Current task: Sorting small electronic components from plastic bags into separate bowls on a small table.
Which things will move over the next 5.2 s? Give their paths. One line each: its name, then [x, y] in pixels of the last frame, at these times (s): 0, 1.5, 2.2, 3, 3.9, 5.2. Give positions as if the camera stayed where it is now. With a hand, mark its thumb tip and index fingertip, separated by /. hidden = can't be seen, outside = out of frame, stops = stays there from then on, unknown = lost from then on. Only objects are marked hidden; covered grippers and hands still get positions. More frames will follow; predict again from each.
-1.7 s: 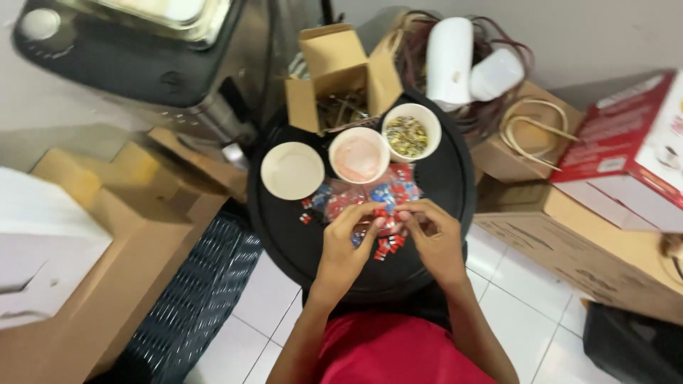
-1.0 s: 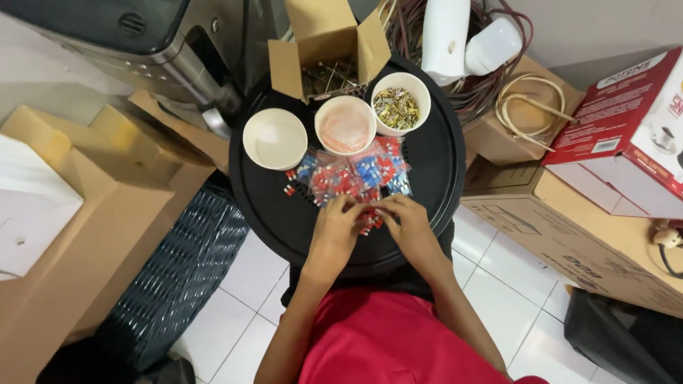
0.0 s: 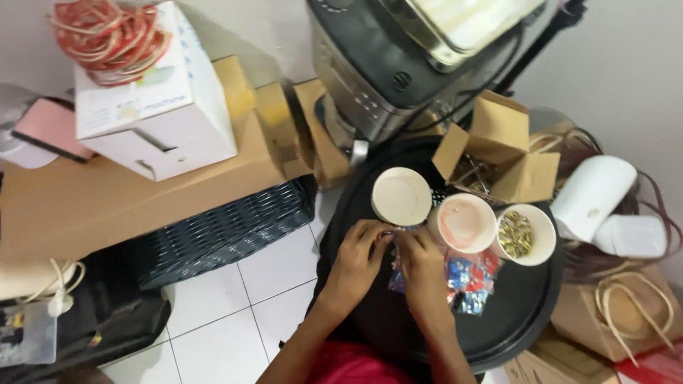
small clear zip bag: [394, 235] [398, 251] [462, 306] [497, 240] [519, 232] [485, 296]
left hand: [387, 237]/[390, 228] [390, 249]/[396, 243] [451, 318]/[466, 306] [487, 236]/[506, 225] [532, 228]/[534, 222] [484, 302]/[492, 279]
right hand: [399, 244]/[390, 233] [402, 255]/[402, 246] [464, 318]/[464, 298] [500, 244]/[502, 234] [526, 239]/[526, 224] [500, 299]/[499, 291]

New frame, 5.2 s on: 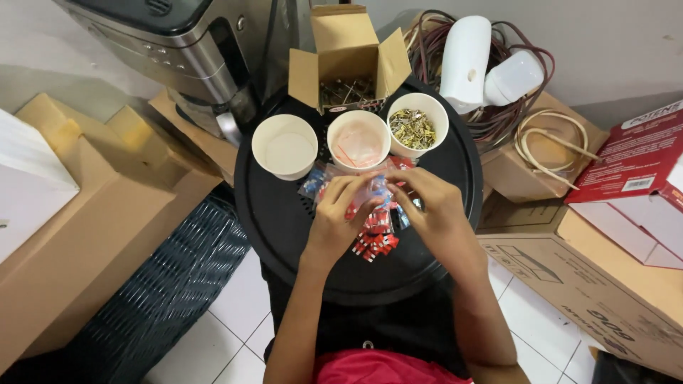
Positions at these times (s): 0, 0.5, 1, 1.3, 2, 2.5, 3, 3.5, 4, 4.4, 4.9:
small clear zip bag: [377, 192] [370, 199] [371, 197] [370, 203] [369, 203] [365, 201] [367, 201] [380, 198] [376, 198] [369, 196] [370, 196]
red blade fuse: hidden hidden hidden hidden hidden [389, 248] [389, 248] [387, 183] [383, 190] hidden hidden
red blade fuse: hidden hidden hidden hidden hidden hidden hidden [388, 252] [388, 252] [388, 252] [390, 219]
left hand: [382, 199]/[376, 172] [378, 206]/[374, 186] [379, 209]/[377, 183] [381, 212]/[376, 186] [381, 213]/[375, 185] [376, 215]/[370, 184] [379, 212]/[373, 178] [382, 213]/[379, 180] [382, 211]/[377, 180] [374, 211]/[371, 176] [376, 211]/[373, 176]
right hand: [388, 185]/[383, 178] [380, 244]/[379, 240] [383, 242]/[379, 229] [373, 210]/[371, 198] [389, 232]/[385, 229] [401, 198]/[390, 192] [397, 240]/[391, 231] [388, 184]/[391, 185] [382, 186]/[383, 191] [387, 195]/[378, 189] [390, 253]/[396, 247]

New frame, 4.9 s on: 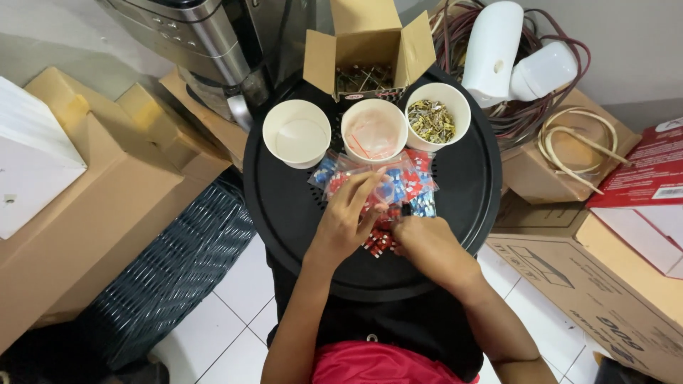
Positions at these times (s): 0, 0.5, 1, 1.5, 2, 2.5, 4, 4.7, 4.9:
red blade fuse: [404, 217] [411, 176] hidden hidden hidden hidden hidden hidden hidden
red blade fuse: hidden hidden hidden hidden [409, 184] [391, 190] hidden hidden hidden
right hand: [399, 249]/[405, 244] [412, 180]/[412, 180] [413, 180]/[403, 173] [380, 246]/[397, 245] [408, 185]/[412, 179] [392, 185]/[388, 188] [418, 181]/[411, 182] [396, 224]/[402, 227] [387, 229]/[394, 237]

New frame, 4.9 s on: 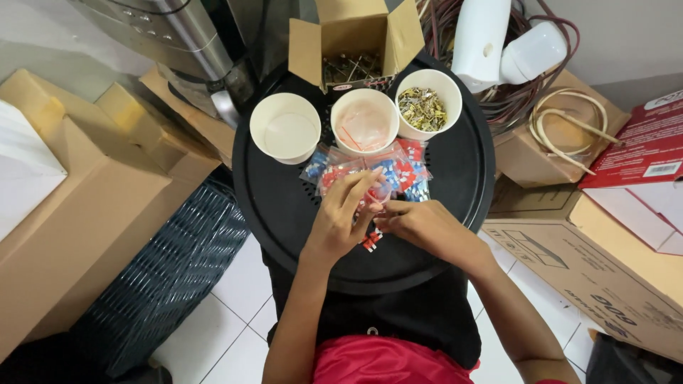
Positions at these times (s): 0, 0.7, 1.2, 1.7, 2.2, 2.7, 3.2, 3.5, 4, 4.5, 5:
red blade fuse: hidden [379, 246] [379, 246] [389, 218] [402, 185] hidden hidden hidden hidden hidden hidden
red blade fuse: [369, 245] [369, 245] [369, 245] [369, 245] [369, 245] [369, 245] [382, 225] [391, 211] [407, 187] hidden hidden
right hand: [383, 222]/[389, 230] [410, 191]/[412, 183] [393, 180]/[389, 181] [377, 250]/[386, 243] [402, 183]/[407, 177] [404, 175]/[394, 174] [365, 254]/[366, 245] [368, 246]/[396, 241] [408, 195]/[412, 184] [387, 200]/[399, 202] [366, 242]/[367, 231]

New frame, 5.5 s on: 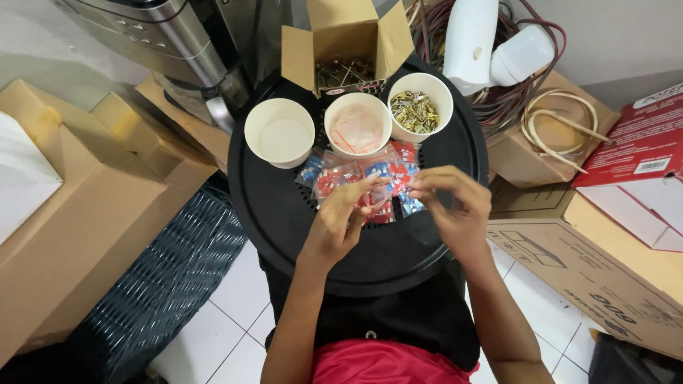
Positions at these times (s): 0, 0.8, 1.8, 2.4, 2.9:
left hand: [374, 210]/[380, 176] [383, 208]/[380, 177] [380, 201]/[379, 199] [377, 202]/[374, 202] [371, 187]/[368, 190]
right hand: [402, 193]/[412, 190] [389, 196]/[391, 191] [383, 204]/[386, 198] [377, 204]/[382, 200] [398, 203]/[394, 191]

